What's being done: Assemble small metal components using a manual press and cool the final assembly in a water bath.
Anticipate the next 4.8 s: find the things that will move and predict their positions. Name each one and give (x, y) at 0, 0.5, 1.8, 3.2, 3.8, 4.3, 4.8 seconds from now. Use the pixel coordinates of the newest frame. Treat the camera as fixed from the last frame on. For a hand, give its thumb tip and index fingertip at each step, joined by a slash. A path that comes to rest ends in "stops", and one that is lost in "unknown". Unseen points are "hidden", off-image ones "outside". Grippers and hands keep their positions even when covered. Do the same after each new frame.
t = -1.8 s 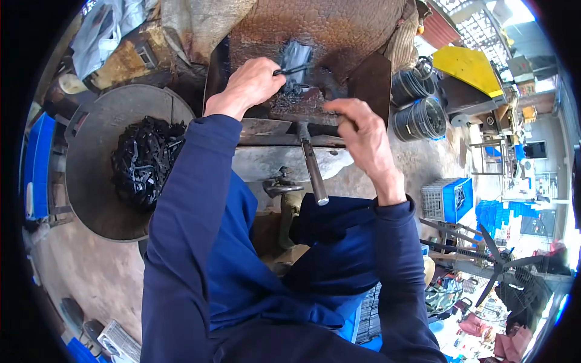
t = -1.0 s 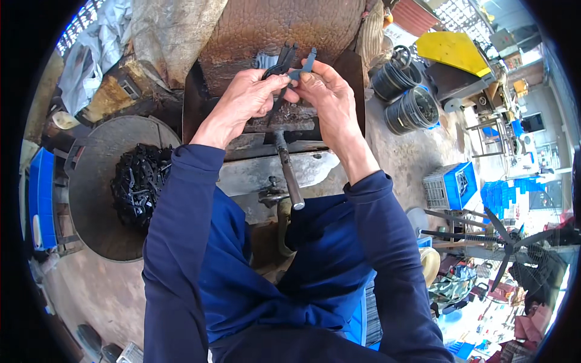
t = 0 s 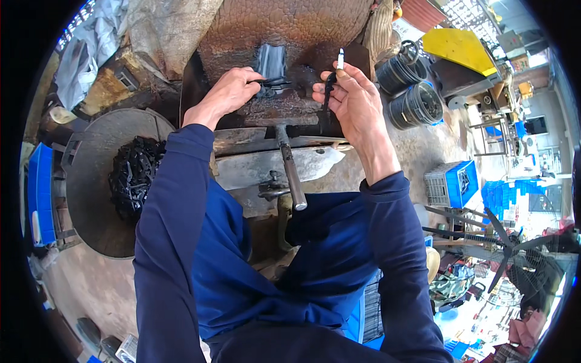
metal clamping jig with rod handle: (281, 131) (281, 131) (281, 132) (302, 35) (304, 34) (300, 35) (307, 33)
dark steel plier half: (261, 81) (259, 86) (233, 70) (270, 43) (276, 46) (278, 51) (285, 56)
left hand: (255, 85)/(260, 79) (254, 88)/(258, 83) (234, 74)/(229, 72) (265, 52)/(266, 53) (272, 59)/(271, 62) (275, 63)/(275, 62) (277, 65)/(281, 58)
right hand: (342, 70)/(335, 66) (342, 74)/(337, 68) (311, 184)/(289, 167) (304, 4)/(304, 9) (300, 1)/(305, 4) (297, 1)/(302, 5) (312, 4)/(304, 6)

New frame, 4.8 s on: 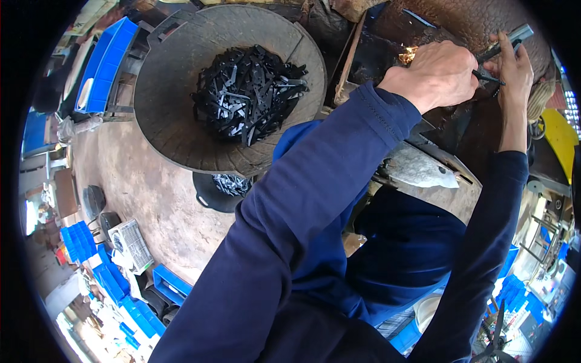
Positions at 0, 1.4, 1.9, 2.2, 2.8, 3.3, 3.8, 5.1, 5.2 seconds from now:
dark steel plier half: (477, 74) (479, 58) (476, 59) (478, 62) (474, 63) (478, 66) hidden hidden (478, 66)
left hand: (468, 76)/(469, 70) (475, 64)/(463, 63) stops
right hand: (502, 38)/(499, 36) (500, 31)/(501, 37) (500, 31)/(499, 38) (503, 34)/(503, 44) (492, 34)/(490, 41) (498, 36)/(496, 51) (494, 35)/(493, 48) (489, 37)/(487, 46) (489, 36)/(487, 46)

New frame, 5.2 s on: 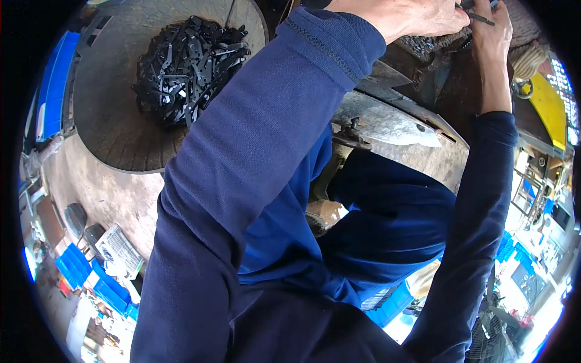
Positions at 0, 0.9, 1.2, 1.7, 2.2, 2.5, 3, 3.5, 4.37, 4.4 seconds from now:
metal clamping jig with rod handle: (463, 7) (462, 15) (454, 73) (424, 105) (429, 103) stops
dark steel plier half: hidden (493, 17) (466, 96) (442, 107) (489, 83) (499, 86) (502, 103) (499, 95) (500, 110) (500, 111)
dark steel plier half: hidden hidden hidden (408, 30) (450, 20) (488, 58) (486, 77) (478, 62) (404, 28) (405, 28)
dark steel plier half: (467, 14) outside outside (394, 12) (434, 4) (470, 35) (397, 16) (458, 17) (389, 14) (390, 14)
left hand: (459, 12)/(441, 8) outside outside (397, 12)/(387, 2) (442, 20)/(426, 22) (479, 50)/(463, 60) (392, 11)/(390, 11) (467, 39)/(459, 36) (388, 16)/(391, 16) (389, 16)/(391, 16)
right hand: outside outside/(480, 5) (442, 94)/(444, 77) (431, 122)/(423, 101) (484, 64)/(471, 51) (496, 61)/(484, 47) (504, 83)/(492, 66) (500, 72)/(488, 55) (501, 86)/(486, 71) (501, 87)/(486, 73)

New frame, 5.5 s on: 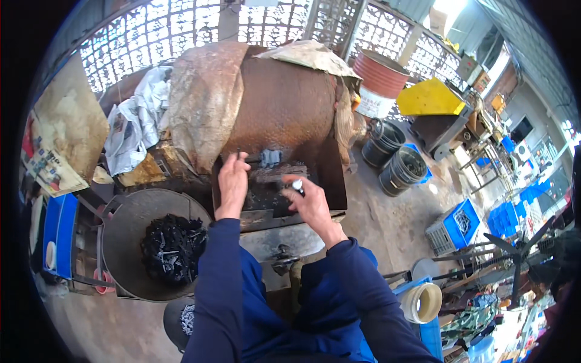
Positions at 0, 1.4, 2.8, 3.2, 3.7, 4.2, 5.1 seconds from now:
metal clamping jig with rod handle: (284, 184) (279, 147) (279, 147) (280, 146) (279, 145) (277, 142) (284, 209)
dark steel plier half: hidden (247, 170) (267, 156) (266, 153) (264, 151) (259, 153) (254, 166)
left hand: (240, 161)/(245, 157) (251, 176)/(252, 178) (269, 156)/(267, 158) (268, 152)/(267, 154) (266, 151)/(266, 152) (266, 150)/(263, 147) (258, 167)/(254, 170)
right hand: (286, 193)/(285, 182) (276, 130)/(281, 125) (281, 131)/(284, 126) (284, 131)/(287, 125) (284, 131)/(288, 123) (281, 129)/(284, 126) (299, 232)/(287, 226)

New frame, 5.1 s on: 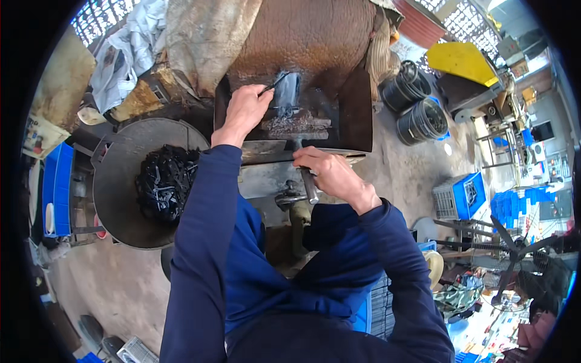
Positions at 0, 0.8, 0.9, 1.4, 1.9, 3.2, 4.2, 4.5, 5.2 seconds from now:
metal clamping jig with rod handle: (298, 143) (300, 145) (300, 145) (300, 145) (300, 145) (311, 102) (308, 74) stops
dark steel plier half: hidden (335, 103) (335, 102) (344, 110) (347, 112) hidden (336, 43) stops
dark steel plier half: hidden (306, 91) (314, 93) (323, 108) (325, 111) hidden hidden hidden hidden
dark steel plier half: (266, 89) (290, 91) (297, 92) (274, 105) (284, 109) hidden hidden hidden hidden
left hand: (271, 91)/(265, 94) (296, 97)/(295, 103) (302, 98)/(304, 106) (267, 104)/(271, 103) (272, 111)/(278, 106) (286, 71)/(289, 70) (211, 103)/(214, 103) (156, 188)/(146, 191) (156, 196)/(139, 207)
right hand: (312, 172)/(300, 163) (322, 97)/(317, 94) (320, 95)/(315, 92) (333, 102)/(325, 101) (340, 99)/(328, 102) (316, 83)/(318, 76) (316, 40)/(316, 42) (311, 41)/(310, 43) (311, 42)/(309, 44)

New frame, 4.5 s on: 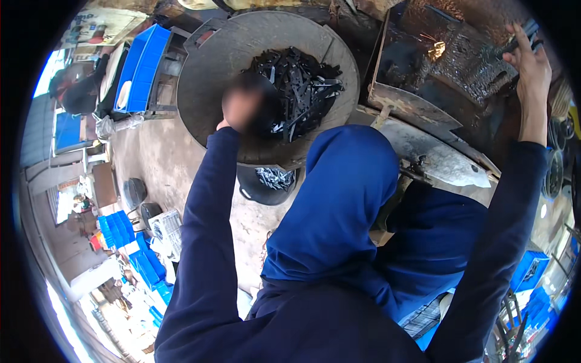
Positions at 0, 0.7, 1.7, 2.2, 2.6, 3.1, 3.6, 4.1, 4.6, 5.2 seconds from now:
small bunch of dark plier halves: hidden hidden hidden hidden hidden (266, 111) (289, 113) (246, 91) hidden hidden
left hand: (260, 90)/(247, 90) (257, 98)/(233, 103) (258, 97)/(254, 102) (273, 96)/(265, 83) (264, 98)/(271, 88) (264, 116)/(270, 111) (289, 121)/(288, 123) (248, 88)/(248, 85) (256, 105)/(254, 90) (256, 106)/(253, 86)

